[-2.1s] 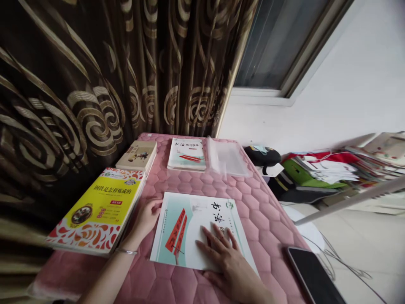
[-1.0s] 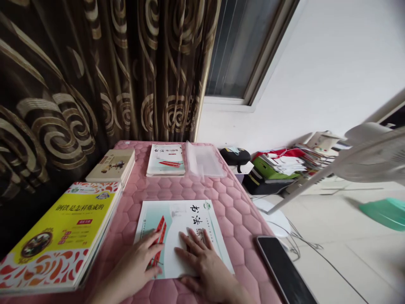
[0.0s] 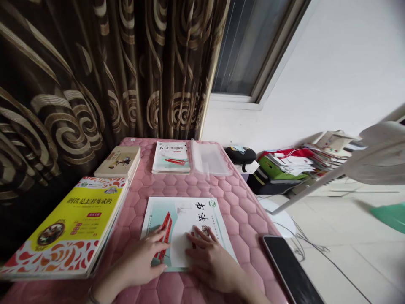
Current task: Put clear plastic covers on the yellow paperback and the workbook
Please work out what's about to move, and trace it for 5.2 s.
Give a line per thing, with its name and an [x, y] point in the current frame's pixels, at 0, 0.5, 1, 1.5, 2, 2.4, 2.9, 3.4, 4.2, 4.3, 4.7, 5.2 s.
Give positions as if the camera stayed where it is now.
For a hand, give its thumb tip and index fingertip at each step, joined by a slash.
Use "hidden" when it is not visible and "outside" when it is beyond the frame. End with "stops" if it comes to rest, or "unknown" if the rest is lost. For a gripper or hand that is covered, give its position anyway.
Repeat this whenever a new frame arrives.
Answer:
clear plastic book cover: [181, 187] [181, 187] [181, 187] [181, 187] [181, 187] [183, 183] [183, 166] [180, 185] stops
left hand: [162, 267]/[173, 245] [160, 249]/[164, 245] [154, 222]/[152, 216] [152, 217]/[151, 217] [152, 200]/[152, 205] [148, 180]/[148, 185] [161, 167]/[157, 169] [151, 189]/[149, 186] [155, 192]/[156, 181] [156, 192]/[157, 182] [159, 193]/[157, 186] [157, 192]/[158, 186]
right hand: [195, 271]/[183, 257] [194, 244]/[196, 256] [198, 224]/[200, 233] [199, 221]/[201, 230] [162, 220]/[160, 206] [160, 220]/[160, 200] [162, 216]/[162, 197] [167, 217]/[162, 201] stops

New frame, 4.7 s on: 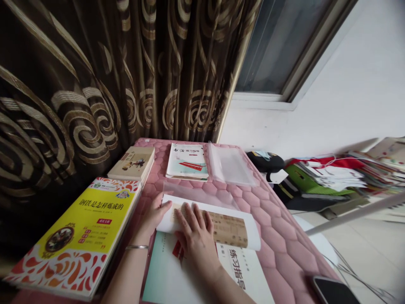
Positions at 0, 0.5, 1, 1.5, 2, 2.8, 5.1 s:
white and teal calligraphy workbook: [208, 247] [208, 249] [199, 248] [199, 249] [198, 248] [202, 250] [205, 246]
clear plastic book cover: [199, 196] [200, 195] [196, 191] [197, 193] [193, 188] [197, 191] [204, 181]
left hand: [174, 202]/[172, 193] [172, 201]/[173, 193] [168, 198]/[164, 189] [167, 201]/[166, 195] [168, 198]/[166, 193] [167, 203]/[164, 201] [168, 195]/[165, 198]
right hand: [183, 230]/[176, 209] [184, 230]/[176, 212] [229, 203]/[236, 195] unknown

